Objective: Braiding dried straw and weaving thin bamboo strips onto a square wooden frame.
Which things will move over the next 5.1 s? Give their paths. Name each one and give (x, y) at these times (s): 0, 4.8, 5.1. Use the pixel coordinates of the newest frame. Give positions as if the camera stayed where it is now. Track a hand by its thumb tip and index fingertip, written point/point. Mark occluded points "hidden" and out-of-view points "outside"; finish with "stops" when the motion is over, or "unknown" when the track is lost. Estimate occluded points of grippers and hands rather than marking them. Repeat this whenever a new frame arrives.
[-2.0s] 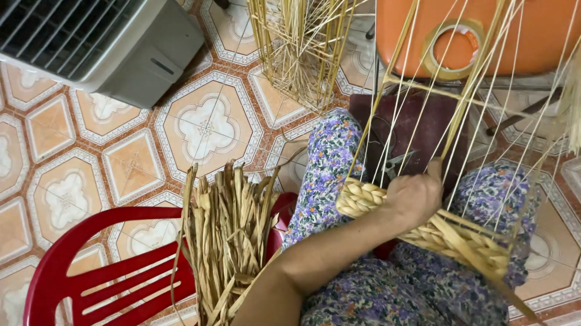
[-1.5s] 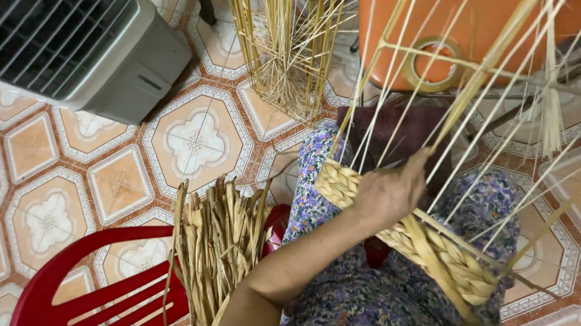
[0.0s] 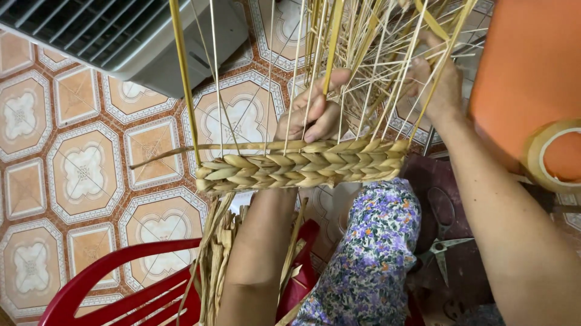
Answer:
frame with braided straw rows: (327, 68) (477, 217) (477, 217)
bare yellow frame with thin bamboo strips: (399, 54) outside outside
left hand: (317, 100)/(345, 80) (569, 325)/(552, 311) (562, 305)/(547, 293)

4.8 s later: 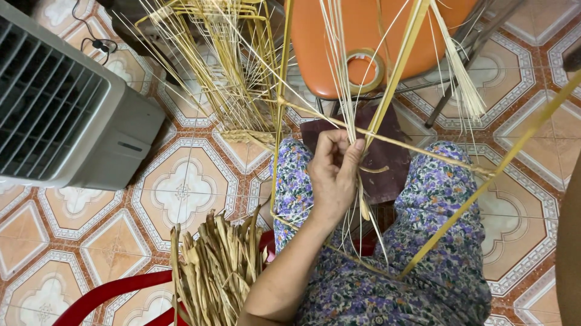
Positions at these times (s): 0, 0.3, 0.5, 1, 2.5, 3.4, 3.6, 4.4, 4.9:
bare yellow frame with thin bamboo strips: (374, 138) (369, 130) (354, 103) (335, 94) (370, 137) (356, 130) (355, 131) (357, 128) (352, 135)
metal scissors: hidden hidden (353, 167) (353, 167) hidden hidden hidden (421, 163) (465, 196)
short straw tie: (364, 205) (360, 200) (344, 180) (324, 157) (357, 175) (346, 173) (344, 174) (345, 167) (339, 171)
left hand: (360, 141)/(353, 141) (354, 134)/(347, 134) (340, 110)/(337, 108) (332, 102)/(340, 100) (349, 152)/(354, 150) (353, 154)/(361, 150) (351, 155)/(359, 150) (335, 150)/(348, 143) (277, 153)/(285, 141)

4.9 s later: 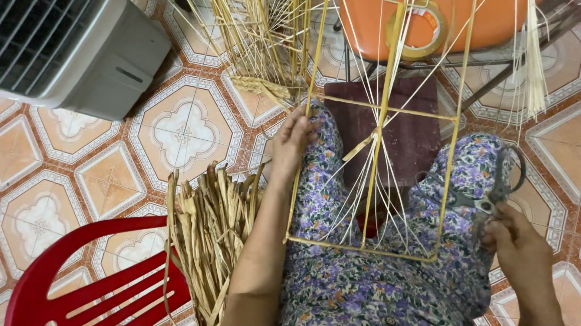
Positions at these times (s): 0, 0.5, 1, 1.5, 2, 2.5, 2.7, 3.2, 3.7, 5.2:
metal scissors: (490, 195) (537, 201) (461, 186) (457, 223) (394, 180) (405, 182) (402, 177) (394, 172) (392, 160) (461, 115)
short straw tie: (360, 147) (357, 146) (359, 141) (359, 141) (359, 141) (375, 127) (375, 128) (376, 124) (375, 114) (380, 125)
left hand: (297, 116)/(307, 105) (387, 183)/(393, 174) (430, 222)/(430, 195) (439, 231)/(450, 200) (395, 149)/(408, 142) (376, 129)/(377, 125) (375, 125)/(377, 125) (373, 122)/(373, 123) (372, 123)/(371, 124) (373, 128)/(373, 129)
right hand: (488, 225)/(501, 206) (542, 229)/(548, 235) (503, 215)/(503, 210) (505, 229)/(477, 216) (388, 215)/(410, 173) (416, 190)/(392, 183) (415, 182)/(390, 180) (401, 172)/(380, 174) (395, 161)/(382, 164) (456, 115)/(452, 112)

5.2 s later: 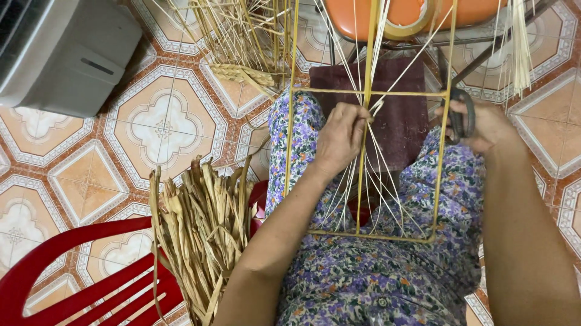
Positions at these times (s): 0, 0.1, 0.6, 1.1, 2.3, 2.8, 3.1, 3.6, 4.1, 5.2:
bare yellow frame with thin bamboo strips: (368, 92) (368, 93) (369, 93) (357, 100) (403, 100) (409, 86) (423, 28) (406, 74) (375, 102) (384, 89)
metal scissors: (451, 101) (450, 102) (390, 105) (387, 99) stops
roll of clear tape: (402, 13) (402, 13) (402, 13) (402, 13) (390, 6) outside hidden hidden hidden hidden
short straw tie: (370, 114) (370, 113) (373, 114) (308, 110) (338, 133) stops
left hand: (364, 118)/(364, 118) (365, 123)/(371, 118) (357, 114)/(362, 114) (305, 113)/(284, 85) (367, 46)/(383, 28) outside outside (263, 159)/(265, 148) (212, 212)/(214, 212) (201, 166)/(190, 178)
right hand: (447, 102)/(442, 98) (444, 100)/(440, 94) (399, 122)/(403, 94) (448, 131)/(426, 127) (477, 162)/(483, 145) (484, 149)/(488, 135) (499, 91)/(500, 79) (494, 128)/(493, 112) (349, 183)/(345, 170) (353, 181)/(350, 173)

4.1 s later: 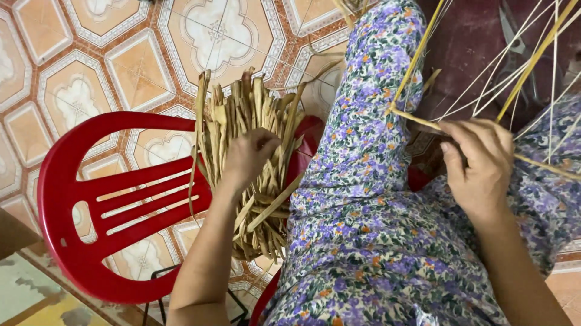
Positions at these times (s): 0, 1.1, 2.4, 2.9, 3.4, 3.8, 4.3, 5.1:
bare yellow frame with thin bamboo strips: (545, 41) (563, 24) (554, 10) (562, 12) (571, 14) (572, 19) stops
long dried straw strip: hidden hidden (226, 100) (292, 109) (389, 121) (507, 136) (484, 142) (493, 138)
left hand: (274, 138)/(276, 139) (268, 89)/(254, 100) (232, 78)/(233, 78) outside (404, 101)/(393, 91) (394, 102)/(399, 98) (396, 116)/(403, 114) (392, 113)/(399, 115)
right hand: (443, 144)/(445, 126) (444, 143)/(445, 133) (441, 137)/(441, 127) (534, 107)/(547, 77) unknown

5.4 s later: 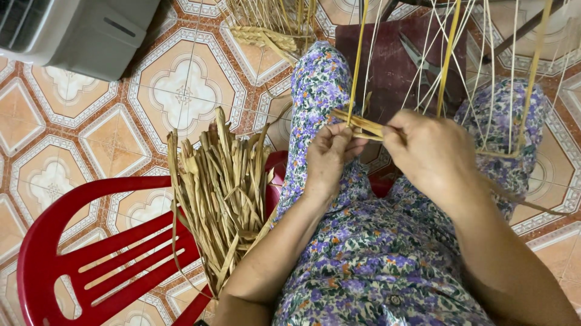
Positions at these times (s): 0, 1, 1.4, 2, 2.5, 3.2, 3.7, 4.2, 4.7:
bare yellow frame with thin bamboo strips: (452, 36) (467, 31) (460, 30) (453, 38) (453, 39) (454, 39) (452, 41) (451, 35) (453, 39)
long dried straw strip: (399, 138) (399, 137) (386, 133) (390, 148) (405, 147) (405, 152) (389, 148) stops
left hand: (344, 129)/(350, 128) (333, 109)/(345, 114) (309, 119)/(318, 117) (345, 128)/(353, 120) (345, 137)/(352, 124) (347, 120)/(352, 119) stops
right hand: (391, 127)/(395, 136) (381, 142)/(392, 134) (372, 136)/(383, 132) (369, 145)/(374, 135) (402, 144)/(407, 131) (416, 132)/(408, 127) (386, 142)/(387, 139) (387, 138)/(388, 135) (369, 117)/(374, 110)

